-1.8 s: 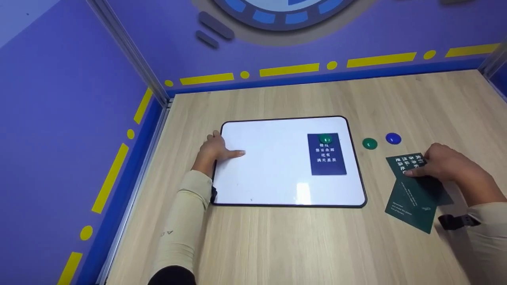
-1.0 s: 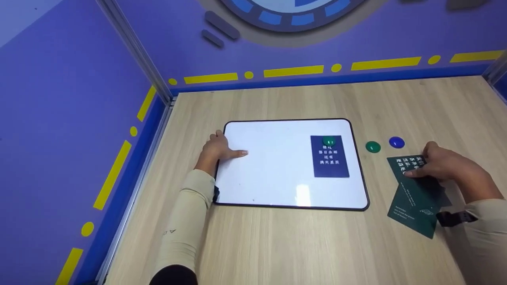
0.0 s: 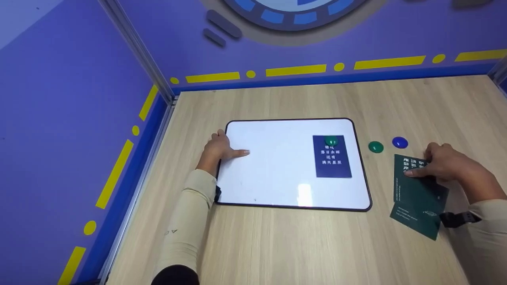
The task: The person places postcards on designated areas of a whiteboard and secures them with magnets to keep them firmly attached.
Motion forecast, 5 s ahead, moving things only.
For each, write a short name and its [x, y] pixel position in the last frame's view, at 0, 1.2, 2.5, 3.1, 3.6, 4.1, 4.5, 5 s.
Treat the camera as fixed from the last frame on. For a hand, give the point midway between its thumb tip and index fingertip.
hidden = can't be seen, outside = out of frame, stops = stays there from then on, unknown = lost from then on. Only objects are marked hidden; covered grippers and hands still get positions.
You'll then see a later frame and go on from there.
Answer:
green postcard with vertical text: [418, 181] [412, 178] [399, 165] [376, 149] [340, 161] [317, 165] [308, 166] [297, 159]
right hand: [418, 169] [419, 168] [416, 147] [396, 134] [356, 145] [330, 149] [318, 149] [308, 145]

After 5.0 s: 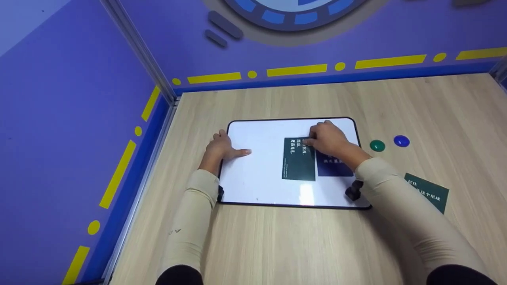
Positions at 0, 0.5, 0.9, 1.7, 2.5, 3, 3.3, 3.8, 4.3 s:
right hand: [309, 144] [307, 141] [307, 142] [307, 140] [307, 141] [307, 141] [307, 140] [308, 141] [319, 136]

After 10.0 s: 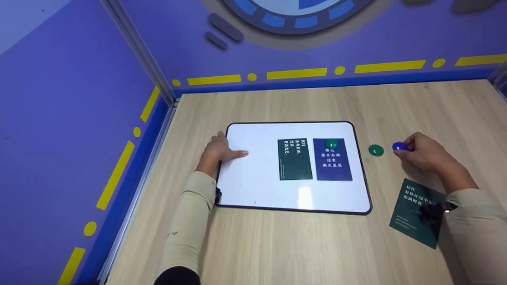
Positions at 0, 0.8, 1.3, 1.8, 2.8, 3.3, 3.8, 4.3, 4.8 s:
blue round magnet: [400, 147] [400, 147] [402, 144] [403, 140] [363, 139] [337, 138] [312, 142] [296, 142] [292, 142]
right hand: [403, 151] [403, 151] [404, 148] [405, 143] [364, 142] [339, 140] [314, 143] [298, 144] [294, 144]

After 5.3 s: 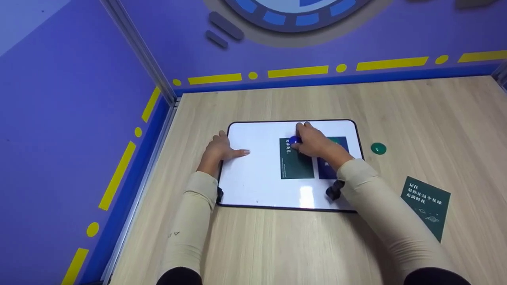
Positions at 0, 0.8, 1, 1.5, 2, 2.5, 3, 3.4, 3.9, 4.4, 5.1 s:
right hand: [296, 144] [296, 144] [296, 144] [296, 143] [296, 144] [296, 144] [296, 144] [297, 144] [296, 144] [298, 144] [379, 150]

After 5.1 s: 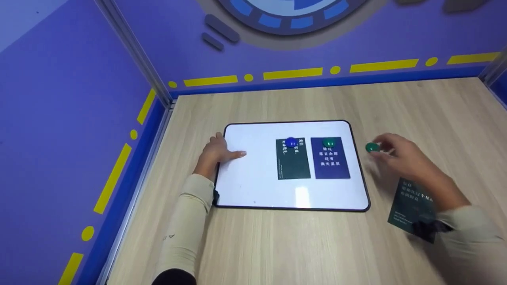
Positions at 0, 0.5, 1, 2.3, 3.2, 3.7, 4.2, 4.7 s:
green postcard with planet drawings: [413, 208] [416, 209] [410, 203] [396, 184] [395, 184] [395, 186] [401, 175] [392, 150]
right hand: [373, 150] [413, 176] [415, 192] [399, 173] [398, 172] [401, 168] [410, 154] [408, 136]

